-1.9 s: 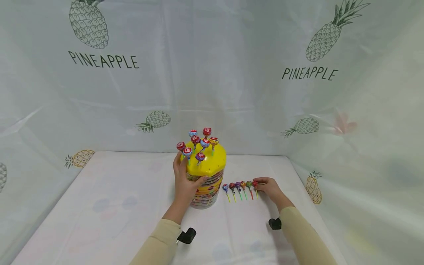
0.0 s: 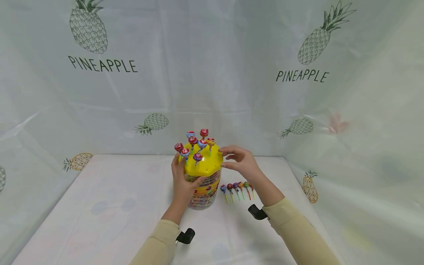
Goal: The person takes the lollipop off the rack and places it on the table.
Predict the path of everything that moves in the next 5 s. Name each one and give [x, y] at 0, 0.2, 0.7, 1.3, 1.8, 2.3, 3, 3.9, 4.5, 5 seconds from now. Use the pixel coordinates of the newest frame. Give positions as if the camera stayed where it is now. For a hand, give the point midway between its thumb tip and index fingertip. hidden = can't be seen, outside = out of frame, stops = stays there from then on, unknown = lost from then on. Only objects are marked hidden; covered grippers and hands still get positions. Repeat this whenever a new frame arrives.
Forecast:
orange lollipop: [211, 142] [211, 142] [211, 142] [215, 137] [233, 142] [247, 162] [259, 180] [258, 184] stops
right hand: [221, 159] [214, 158] [210, 153] [213, 148] [230, 154] [248, 173] [261, 190] [262, 194] [262, 193] [257, 176]

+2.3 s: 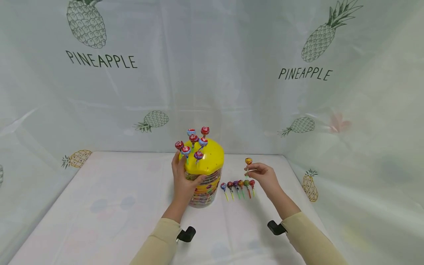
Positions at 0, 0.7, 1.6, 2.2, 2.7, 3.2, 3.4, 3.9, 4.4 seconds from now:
orange lollipop: [248, 160] [260, 179] [258, 183] stops
right hand: [249, 172] [262, 189] [262, 193] [263, 192] [257, 174] [233, 164] [223, 160] [212, 138] [205, 131]

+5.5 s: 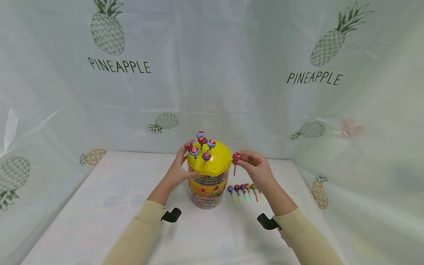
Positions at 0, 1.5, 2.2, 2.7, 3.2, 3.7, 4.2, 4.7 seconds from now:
red lollipop with red stick: [237, 157] [238, 203] [237, 205] stops
lollipop tub with yellow lid: [209, 176] [206, 177] [203, 179] stops
right hand: [238, 158] [239, 206] [237, 208] [236, 209] [239, 205] [236, 176] [222, 170] [209, 171]

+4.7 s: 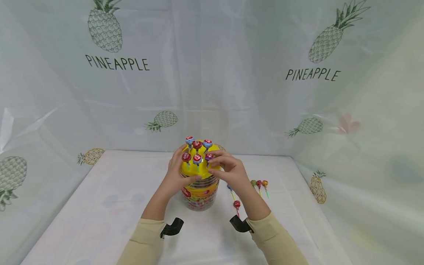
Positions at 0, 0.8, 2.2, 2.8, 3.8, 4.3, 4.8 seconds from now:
purple lollipop: [209, 157] [235, 160] [244, 202] stops
right hand: [209, 168] [236, 168] [245, 206] stops

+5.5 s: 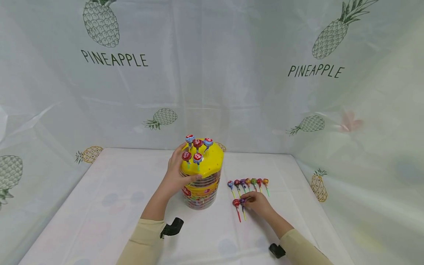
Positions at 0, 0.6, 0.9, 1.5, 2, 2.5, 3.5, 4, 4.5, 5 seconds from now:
blue and red lollipop: [208, 142] [208, 142] [208, 142] [208, 142] [205, 143] [212, 140] [241, 163] [248, 176] [251, 189] [251, 195]
right hand: [244, 204] [246, 181] [237, 165] [213, 149] [206, 146] [211, 143] [238, 164] [249, 176] [253, 189] [253, 194]

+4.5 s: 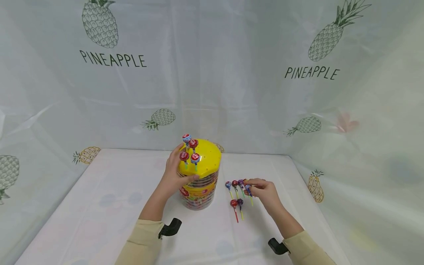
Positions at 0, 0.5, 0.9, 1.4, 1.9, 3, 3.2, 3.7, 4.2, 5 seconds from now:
blue and red lollipop: [248, 189] [248, 196] [248, 198] [248, 200] [248, 200] [246, 201] [246, 202] [246, 202] hidden hidden
right hand: [250, 189] [250, 194] [249, 199] [249, 202] [249, 203] [248, 200] [248, 194] [231, 176] [211, 164] [195, 156]

